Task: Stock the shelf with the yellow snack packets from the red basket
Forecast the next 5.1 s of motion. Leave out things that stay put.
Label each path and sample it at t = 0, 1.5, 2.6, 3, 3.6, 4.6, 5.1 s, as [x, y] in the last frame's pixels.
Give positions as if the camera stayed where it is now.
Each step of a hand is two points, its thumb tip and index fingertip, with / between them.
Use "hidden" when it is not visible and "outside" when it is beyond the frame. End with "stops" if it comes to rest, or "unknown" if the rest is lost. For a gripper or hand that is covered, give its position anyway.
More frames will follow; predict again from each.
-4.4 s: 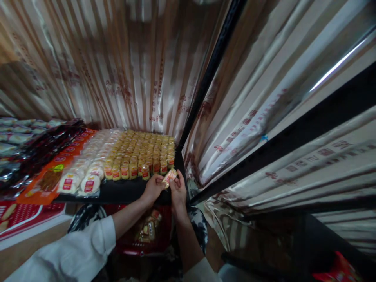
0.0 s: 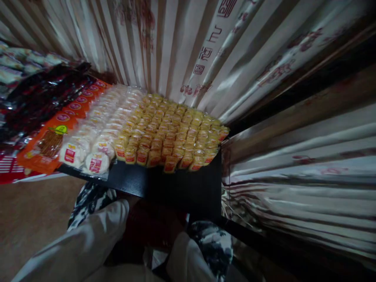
yellow snack packet: hidden [152, 235] [200, 192] [226, 165] [232, 140] hidden hidden

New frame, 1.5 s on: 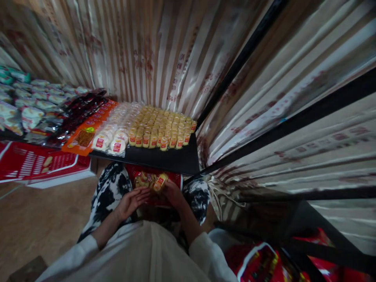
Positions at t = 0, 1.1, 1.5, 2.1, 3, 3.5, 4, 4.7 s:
yellow snack packet: [160, 183] [184, 152] [195, 137] [199, 126] hidden hidden [194, 129] [194, 129]
left hand: [141, 189]/[146, 186] [181, 150]/[183, 145] [193, 131]/[198, 128] [197, 123]/[202, 122] [197, 125]/[196, 126] [199, 124]/[200, 124] [192, 153]/[199, 152] [153, 185]/[157, 183]
right hand: [161, 185]/[158, 182] [190, 155]/[190, 151] [198, 143]/[203, 138] [196, 138]/[198, 131] [195, 134]/[193, 133] unknown

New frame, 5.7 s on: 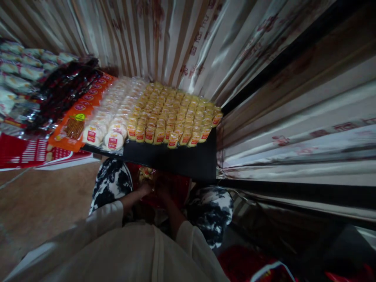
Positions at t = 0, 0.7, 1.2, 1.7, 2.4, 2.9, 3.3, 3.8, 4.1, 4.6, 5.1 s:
yellow snack packet: hidden hidden [157, 179] [166, 187] [176, 181] [192, 162] [217, 137] [230, 121] [227, 121] hidden hidden

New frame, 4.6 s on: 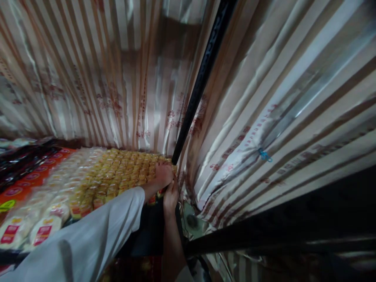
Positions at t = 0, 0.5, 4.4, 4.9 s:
right hand: [173, 181]/[172, 175] [172, 181]/[171, 176] [107, 268]/[110, 257] outside

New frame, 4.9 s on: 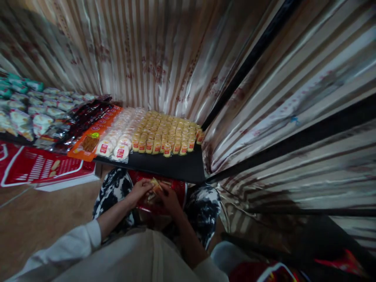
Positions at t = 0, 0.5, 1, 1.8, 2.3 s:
yellow snack packet: [156, 186] [175, 174] [200, 148] hidden hidden
left hand: [156, 184]/[153, 184] [175, 172]/[175, 167] [199, 148]/[203, 144] [208, 140]/[211, 141] [203, 139]/[204, 138]
right hand: [158, 191]/[157, 184] [177, 178]/[177, 170] [198, 163]/[200, 155] [201, 151]/[205, 145] [197, 150]/[200, 142]

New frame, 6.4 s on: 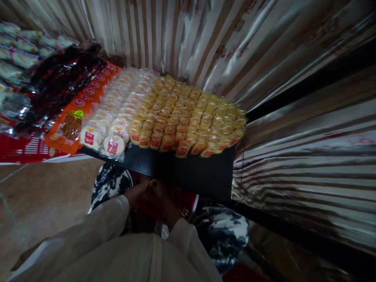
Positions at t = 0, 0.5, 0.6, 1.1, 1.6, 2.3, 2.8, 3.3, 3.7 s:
yellow snack packet: hidden hidden hidden [157, 195] [204, 194] [258, 151] hidden hidden hidden

